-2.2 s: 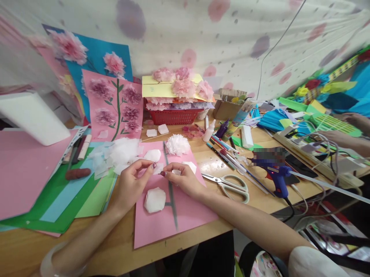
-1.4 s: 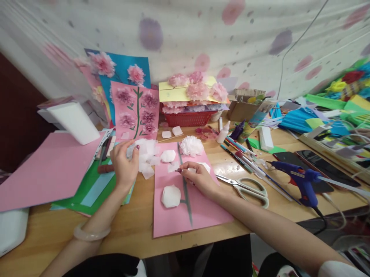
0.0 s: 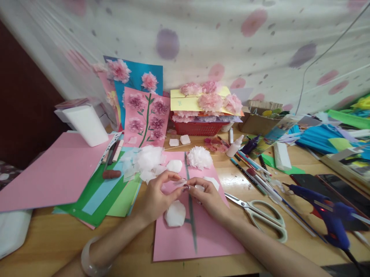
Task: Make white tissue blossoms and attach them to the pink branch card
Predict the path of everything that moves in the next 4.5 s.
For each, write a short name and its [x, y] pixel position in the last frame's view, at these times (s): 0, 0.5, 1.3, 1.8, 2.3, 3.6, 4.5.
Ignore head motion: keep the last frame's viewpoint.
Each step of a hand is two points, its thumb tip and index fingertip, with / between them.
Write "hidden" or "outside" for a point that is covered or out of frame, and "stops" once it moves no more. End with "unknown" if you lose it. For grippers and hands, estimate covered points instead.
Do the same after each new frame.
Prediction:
blue hot glue gun: [331, 214] [331, 214] [331, 214] [331, 214] [331, 214] [320, 195] [192, 154]
small stack of white tissue squares: [185, 183] [170, 183] [174, 141] stops
thin white tissue square: [181, 183] [131, 155] hidden hidden hidden hidden hidden
left hand: [181, 187]/[179, 182] [134, 153]/[135, 151] [158, 189]/[165, 186] [151, 179]/[161, 180] [165, 188]/[169, 174] [154, 176]/[165, 171] [178, 192]/[172, 171]
right hand: [185, 187]/[184, 190] [167, 187]/[165, 189] [168, 138]/[170, 139] [201, 162]/[204, 168] [319, 228]/[333, 230] [294, 191]/[287, 196] [179, 159]/[194, 169]

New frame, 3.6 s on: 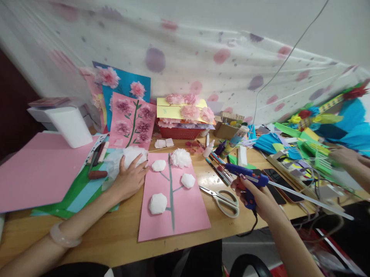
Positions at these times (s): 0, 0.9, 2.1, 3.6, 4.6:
blue hot glue gun: [252, 178] [174, 153] [171, 154] [168, 158] [169, 155]
left hand: [141, 174]/[151, 169] [161, 187]/[157, 169] stops
right hand: [239, 177]/[237, 182] [164, 158]/[175, 166] [162, 159]/[174, 165] [159, 165]/[172, 170] [161, 161]/[171, 166]

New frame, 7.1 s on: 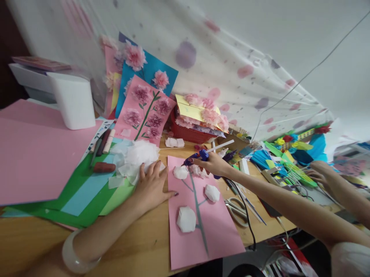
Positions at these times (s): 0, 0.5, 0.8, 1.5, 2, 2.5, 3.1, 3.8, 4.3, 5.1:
blue hot glue gun: [200, 157] [196, 156] [198, 155] [198, 159] [198, 162] [199, 166] [200, 169] [192, 167] [191, 163] [190, 158]
right hand: [191, 160]/[197, 166] [187, 157]/[195, 169] [189, 157]/[198, 168] [189, 162]/[195, 170] [189, 166]/[194, 173] [190, 169]/[196, 175] [190, 173]/[196, 181] [181, 173]/[186, 175] [181, 169]/[186, 173] [180, 164]/[187, 168]

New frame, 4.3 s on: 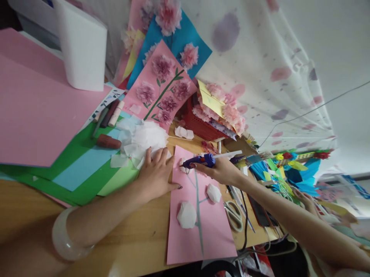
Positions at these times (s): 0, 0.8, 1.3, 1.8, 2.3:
blue hot glue gun: [203, 160] [203, 154] [204, 151] [209, 149] [210, 151]
right hand: [193, 164]/[194, 169] [192, 158]/[196, 164] [193, 155]/[195, 158] [199, 152]/[200, 159] [199, 156]/[203, 161]

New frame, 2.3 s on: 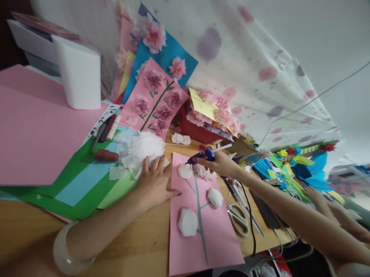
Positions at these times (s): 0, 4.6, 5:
blue hot glue gun: [206, 155] [257, 210] [229, 197]
left hand: [178, 191]/[171, 165] [172, 191]/[172, 186] [172, 191]/[169, 194]
right hand: [195, 161]/[201, 165] [264, 219]/[260, 214] [223, 200]/[227, 205]

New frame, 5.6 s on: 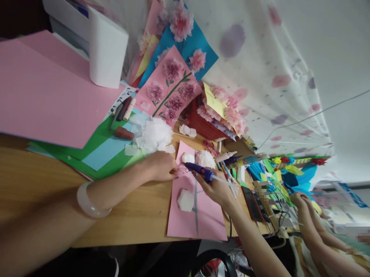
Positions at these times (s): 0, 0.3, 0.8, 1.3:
blue hot glue gun: [203, 172] [204, 173] [206, 176] [212, 169]
right hand: [196, 172]/[202, 182] [195, 174]/[200, 182] [198, 176]/[205, 185] [207, 166]/[208, 183]

